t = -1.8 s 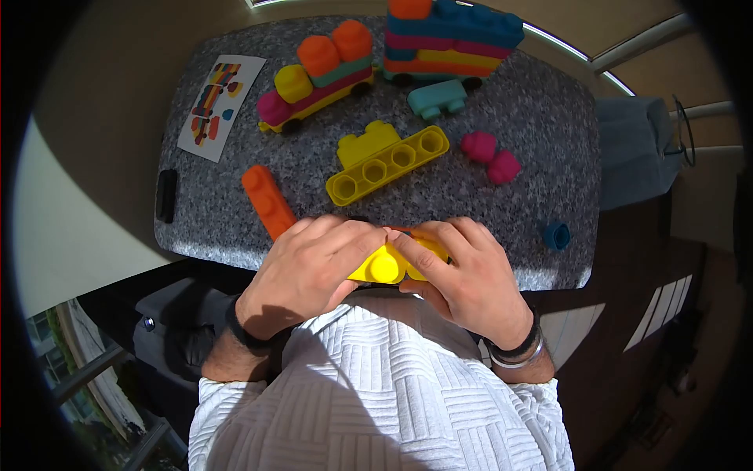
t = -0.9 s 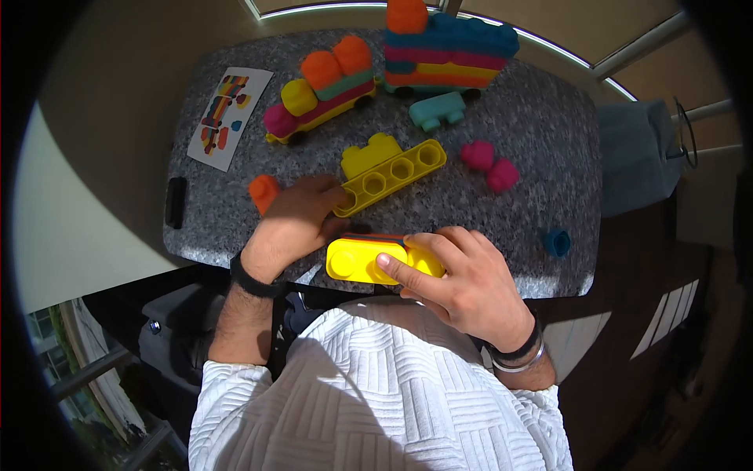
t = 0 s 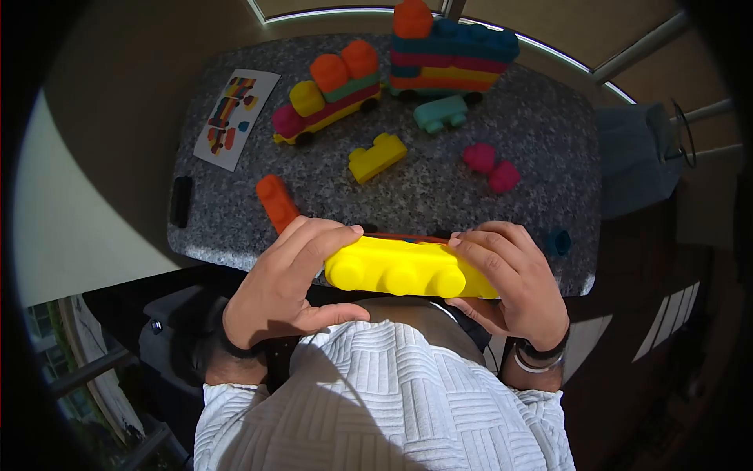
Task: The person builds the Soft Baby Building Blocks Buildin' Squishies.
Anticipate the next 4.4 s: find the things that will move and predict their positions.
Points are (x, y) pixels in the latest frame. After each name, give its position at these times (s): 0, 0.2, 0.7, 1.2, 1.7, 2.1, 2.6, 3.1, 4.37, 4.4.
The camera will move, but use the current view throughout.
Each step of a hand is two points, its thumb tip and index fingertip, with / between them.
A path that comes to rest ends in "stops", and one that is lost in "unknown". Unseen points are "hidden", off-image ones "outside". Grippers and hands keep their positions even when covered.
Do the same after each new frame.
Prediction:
striped block train car with orange wheeled base: (406, 240) (406, 240) (405, 240) (404, 238) (385, 238) (386, 238) (385, 237) (379, 234) (392, 236) (394, 237)
long yellow four-stud block: (412, 268) (413, 269) (410, 265) (407, 266) (386, 264) (389, 265) (390, 263) (351, 252) (398, 256) (399, 256)
light teal two-stud block: (440, 113) (440, 113) (440, 113) (440, 113) (440, 113) (429, 120) (453, 205) (373, 270) (395, 268) (396, 268)
pink single-stud block: (504, 178) (504, 178) (504, 178) (504, 178) (504, 178) (504, 178) (504, 178) (504, 178) (518, 219) (517, 229)
left hand: (371, 324)/(360, 230) (344, 278)/(364, 231) (359, 285)/(377, 230) (351, 287)/(369, 232) (335, 303)/(317, 248) (337, 287)/(332, 264) (341, 284)/(334, 263) (342, 286)/(331, 262) stops
right hand: (448, 297)/(451, 242) (449, 304)/(449, 244) (449, 287)/(445, 227) (480, 313)/(453, 234) (442, 141)/(418, 109) (444, 139)/(419, 118) (473, 266)/(527, 198) (403, 311)/(386, 267) (503, 258)/(507, 213) (498, 280)/(506, 227)

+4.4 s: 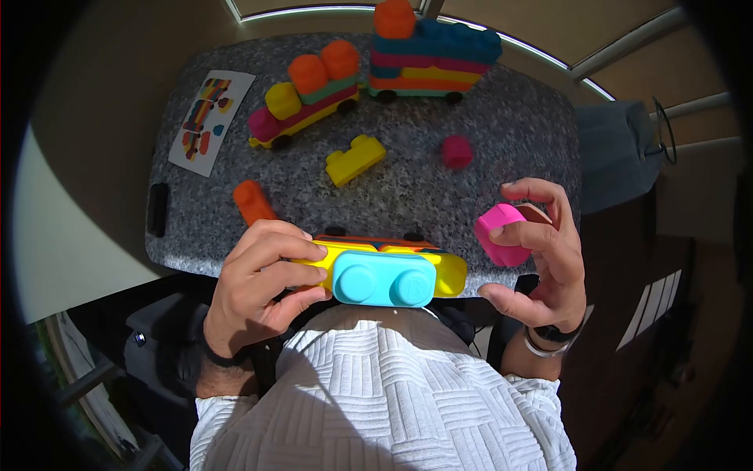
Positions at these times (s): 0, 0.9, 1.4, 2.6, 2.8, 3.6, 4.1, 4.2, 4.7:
striped block train car with orange wheeled base: (376, 244) (436, 225) (537, 176) (522, 109) (521, 108) (522, 111) (529, 110) stops
long yellow four-stud block: (384, 264) (415, 247) (549, 150) (526, 79) (525, 78) (527, 81) (534, 86) stops
light teal two-stud block: (384, 280) (462, 245) (585, 154) (557, 81) (555, 80) (557, 84) (567, 89) stops
pink single-stud block: (502, 234) (523, 213) hidden (606, 124) (605, 123) (599, 122) stops
orange three-stud block: (254, 204) (254, 204) (254, 204) (254, 204) (254, 204) (254, 204) (257, 222) (257, 222) (267, 222)
left hand: (330, 298)/(318, 273) (389, 309)/(405, 266) (353, 162)/(371, 89) (416, 51)/(417, 14) (424, 57)/(429, 21) (298, 237)/(281, 190) (245, 238)/(262, 205) (242, 235)/(264, 204) (246, 232)/(270, 205)
right hand: (484, 284)/(492, 233) (461, 263)/(424, 236) (581, 176)/(590, 134) (562, 95)/(568, 63) (560, 97)/(567, 64) (552, 106)/(569, 61) (558, 178)/(586, 136) (553, 204)/(576, 163) (518, 252)/(529, 220)

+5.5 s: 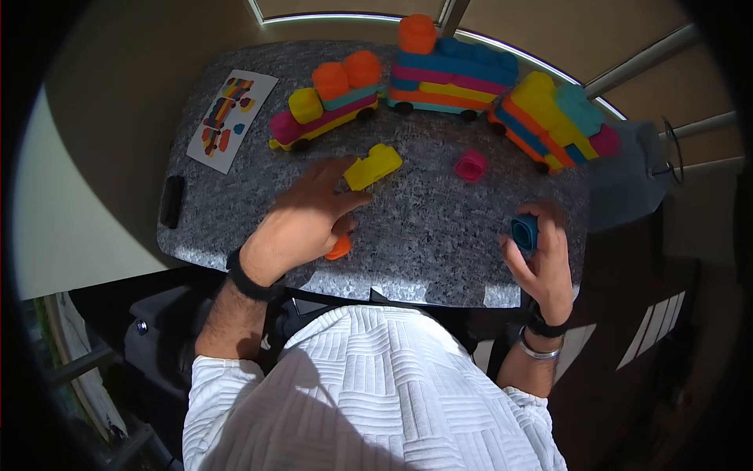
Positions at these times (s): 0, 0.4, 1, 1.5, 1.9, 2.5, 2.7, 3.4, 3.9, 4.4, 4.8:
pink single-stud block: (471, 166) (471, 166) (471, 166) (471, 166) (471, 166) (471, 166) (467, 166) (430, 231) (441, 231) (528, 217) (529, 216)
yellow two-stud block: (373, 167) (379, 168) (394, 198) (411, 232) (407, 231) (420, 228) (420, 229) (410, 231) (418, 235) (511, 226) (506, 227)
blue single-stud block: (525, 232) (510, 220) (504, 222) (436, 230) (420, 230) (496, 177) hidden hidden hidden hidden (513, 242)
left hand: (343, 221)/(367, 196) (358, 222)/(373, 188) (376, 236)/(386, 214) (394, 278)/(406, 250) (391, 280)/(404, 247) (388, 279)/(402, 245) (386, 280)/(400, 244) (389, 279)/(403, 246) (385, 278)/(395, 256) (384, 275)/(387, 257) (372, 266)/(383, 234)
right hand: (507, 237)/(521, 211) (503, 227)/(512, 196) (490, 235)/(503, 203) (441, 247)/(425, 209) (434, 242)/(417, 211) (480, 175)/(489, 161) (472, 164)/(481, 154) (430, 244)/(417, 210) (437, 241)/(426, 210) (530, 228)/(516, 199) (499, 245)/(497, 202)

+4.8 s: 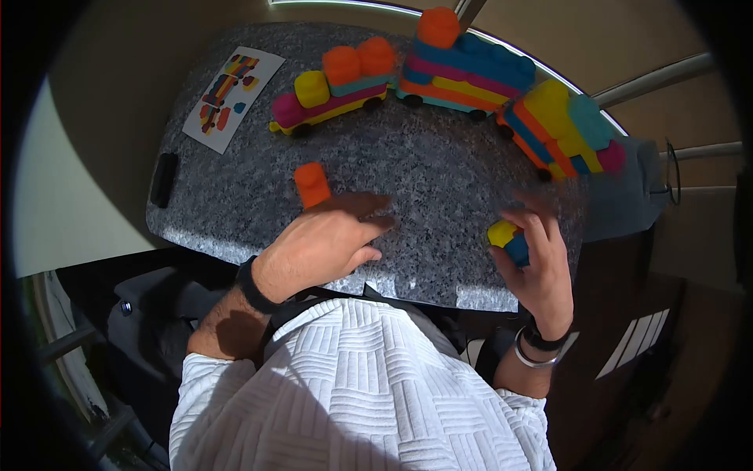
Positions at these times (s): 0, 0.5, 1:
blue single-stud block: (518, 250) (420, 242) (413, 257)
left hand: (369, 261)/(383, 229) (321, 249)/(333, 202) (320, 245)/(329, 198)
right hand: (500, 250)/(503, 208) (417, 270)/(416, 220) (423, 273)/(422, 241)

